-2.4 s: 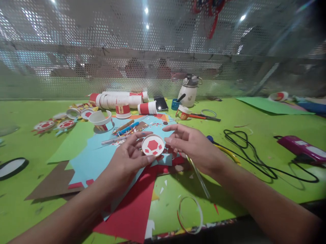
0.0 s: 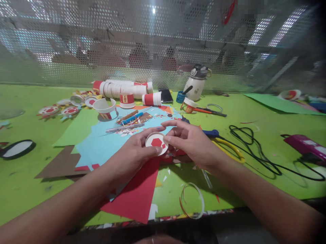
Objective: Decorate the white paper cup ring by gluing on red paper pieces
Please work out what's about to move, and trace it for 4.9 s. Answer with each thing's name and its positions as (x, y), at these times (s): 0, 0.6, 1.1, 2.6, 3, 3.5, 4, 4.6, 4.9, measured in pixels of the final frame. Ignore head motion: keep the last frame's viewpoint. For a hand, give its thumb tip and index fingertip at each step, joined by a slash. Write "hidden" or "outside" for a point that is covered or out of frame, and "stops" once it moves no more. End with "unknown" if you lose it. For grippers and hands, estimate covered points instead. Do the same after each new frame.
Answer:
white paper cup ring with red paper pieces: (156, 144) (156, 144) (156, 144) (159, 138) (159, 140) (164, 149) (163, 149) (162, 149) (162, 145)
left hand: (169, 149)/(170, 128) (168, 149)/(167, 128) (167, 148)/(168, 129) (157, 129)/(164, 130) (170, 153)/(166, 128) (174, 164)/(173, 147) (173, 163)/(173, 147) (173, 163)/(173, 146) (172, 160)/(167, 137)
right hand: (164, 138)/(161, 127) (163, 139)/(161, 123) (163, 138)/(161, 123) (165, 135)/(162, 125) (168, 142)/(167, 116) (172, 154)/(162, 121) (170, 155)/(161, 122) (170, 153)/(161, 123) (173, 140)/(166, 123)

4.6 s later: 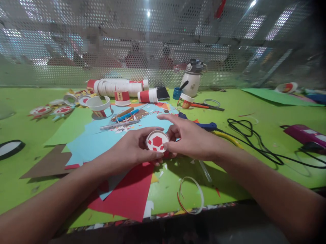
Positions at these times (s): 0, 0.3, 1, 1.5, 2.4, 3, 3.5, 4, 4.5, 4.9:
white paper cup ring with red paper pieces: (157, 142) (156, 139) (147, 126) (142, 123) (138, 117) (147, 128) (146, 130) (146, 130) (148, 119) (147, 116)
left hand: (168, 155)/(168, 140) (167, 152)/(163, 131) (153, 128)/(153, 114) (143, 124)/(148, 110) (136, 113)/(138, 110) (147, 123)/(149, 121) (145, 124)/(150, 121) (144, 124)/(145, 122) (145, 116)/(147, 110) (141, 111)/(144, 108)
right hand: (166, 147)/(156, 117) (169, 133)/(161, 116) (176, 104)/(186, 111) (180, 106)/(184, 103) (186, 102)/(192, 102) (196, 95)/(201, 100) (200, 112)/(197, 113) (198, 115)/(195, 117) (198, 110)/(196, 113) (194, 110)/(193, 116)

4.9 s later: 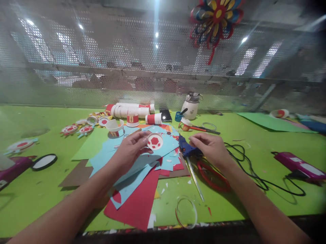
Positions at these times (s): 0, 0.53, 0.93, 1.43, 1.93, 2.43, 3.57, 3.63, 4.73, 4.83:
white paper cup ring with red paper pieces: (155, 142) (160, 152) (163, 152) (161, 155) (161, 155) (163, 151) (155, 151) (155, 152) (153, 153) (153, 154)
left hand: (151, 138)/(153, 135) (156, 145)/(162, 144) (155, 149)/(161, 140) (158, 154)/(161, 143) (160, 154)/(163, 148) (163, 162)/(164, 141) (158, 159)/(157, 146) (158, 159)/(157, 147) (154, 159)/(154, 150) (153, 158)/(154, 150)
right hand: (191, 139)/(190, 143) (162, 150)/(166, 158) (166, 150)/(167, 159) (163, 154)/(168, 163) (163, 156)/(167, 164) (166, 151)/(169, 159) (191, 137)/(191, 139) (191, 138)/(191, 141) (192, 152)/(190, 147) (193, 152)/(190, 146)

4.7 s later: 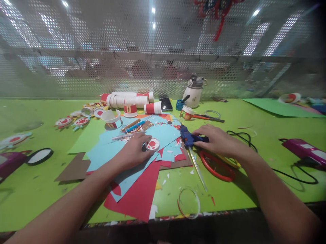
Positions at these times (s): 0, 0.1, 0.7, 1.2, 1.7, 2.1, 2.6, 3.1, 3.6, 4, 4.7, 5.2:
blue hot glue gun: (188, 138) (188, 138) (188, 138) (188, 138) (188, 138) (188, 138) (192, 138) (196, 130) (206, 117) (212, 116) (208, 118) (207, 118)
left hand: (153, 150)/(154, 141) (153, 150)/(154, 141) (150, 151)/(151, 135) (146, 143)/(148, 133) (147, 136)/(143, 143) (146, 137)/(139, 147) (143, 132)/(142, 132) (142, 131)/(142, 132) (145, 134)/(145, 134) (144, 134)/(144, 133) (140, 133)/(142, 131) (144, 132)/(143, 132)
right hand: (194, 142)/(191, 136) (195, 141)/(192, 136) (196, 137)/(194, 132) (202, 130)/(204, 131) (201, 126)/(204, 130) (197, 131)/(197, 133) (203, 143)/(193, 138) (201, 137)/(194, 127) (200, 124)/(202, 126) (202, 122)/(201, 122) (201, 119)/(199, 123) (200, 120)/(199, 124)

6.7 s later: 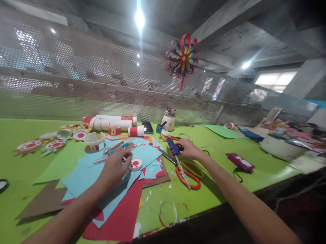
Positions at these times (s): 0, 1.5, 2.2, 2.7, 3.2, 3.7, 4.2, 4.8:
blue hot glue gun: (174, 146) (180, 136) (178, 140) stops
left hand: (131, 156)/(132, 158) (131, 157)/(132, 160) (130, 157)/(131, 160) (129, 152)/(128, 156) (121, 149)/(122, 146) (116, 147)/(114, 141) (120, 147)/(118, 143) (111, 143)/(109, 139)
right hand: (178, 152)/(175, 148) (180, 139)/(180, 136) (174, 137)/(174, 136) (162, 157)/(162, 158) (161, 156)/(162, 159) (155, 168)/(157, 170) (174, 142)/(173, 146) (163, 160)/(164, 162)

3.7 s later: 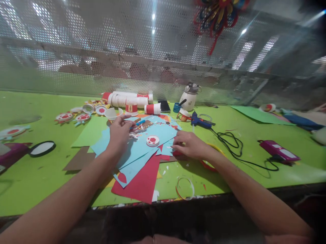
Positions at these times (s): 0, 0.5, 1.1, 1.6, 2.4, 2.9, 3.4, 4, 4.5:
left hand: (134, 122)/(131, 116) (137, 122)/(135, 119) (128, 118)/(126, 114) (120, 113)/(118, 110) (149, 134)/(148, 131) (157, 144)/(158, 132) (149, 144)/(152, 131) (157, 153)/(157, 133) (159, 151)/(158, 131)
right hand: (172, 145)/(174, 148) (195, 121)/(193, 126) (181, 139)/(181, 141) (179, 136)/(178, 139) (175, 139)/(174, 142) (185, 138)/(184, 140) (187, 133)/(188, 137) (184, 125)/(184, 128) (162, 120)/(162, 116)

